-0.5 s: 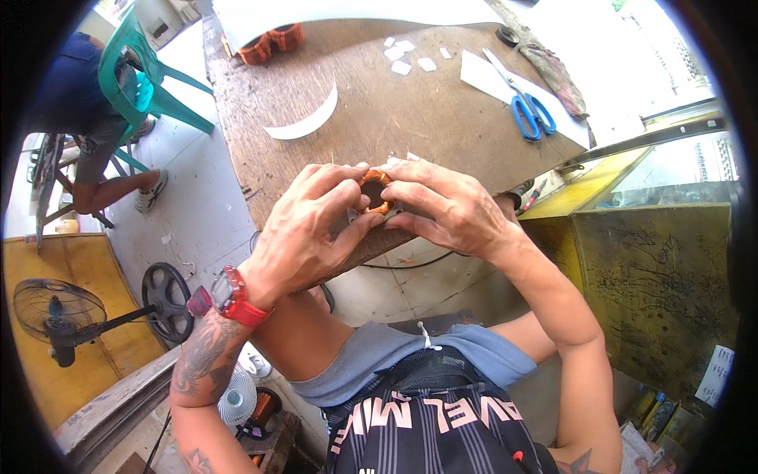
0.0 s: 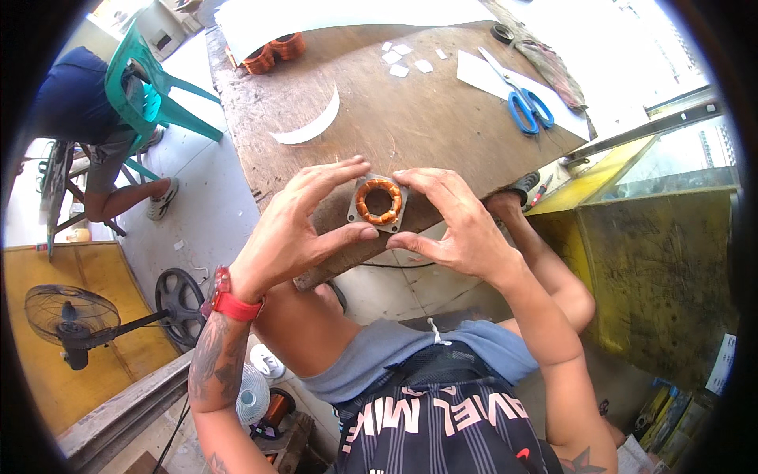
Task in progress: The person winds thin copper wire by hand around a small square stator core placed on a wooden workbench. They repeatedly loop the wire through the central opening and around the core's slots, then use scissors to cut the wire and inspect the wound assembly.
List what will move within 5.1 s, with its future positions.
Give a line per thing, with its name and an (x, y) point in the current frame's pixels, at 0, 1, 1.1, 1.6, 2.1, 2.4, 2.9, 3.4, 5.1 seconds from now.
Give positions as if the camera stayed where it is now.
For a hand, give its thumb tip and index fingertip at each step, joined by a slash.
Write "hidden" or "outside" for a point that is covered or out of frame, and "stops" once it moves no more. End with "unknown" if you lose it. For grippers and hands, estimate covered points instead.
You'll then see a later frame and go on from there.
square stator core with copper windings: (378, 201) (382, 202) (381, 203) (382, 209) (378, 198) (378, 198) (380, 204) (380, 209) (397, 218)
left hand: (367, 234)/(363, 172) (392, 245)/(359, 176) (388, 247)/(345, 167) (375, 245)/(377, 222) (363, 229)/(343, 177) (342, 193)/(347, 169) (368, 205)/(370, 174) (378, 250)/(377, 219) (338, 341)/(389, 311)
right hand: (398, 239)/(404, 177) (422, 189)/(426, 165) (435, 214)/(439, 180) (401, 234)/(397, 206) (439, 157)/(433, 150) (415, 230)/(412, 194) (397, 238)/(391, 204) (395, 197)/(390, 180) (403, 258)/(419, 147)

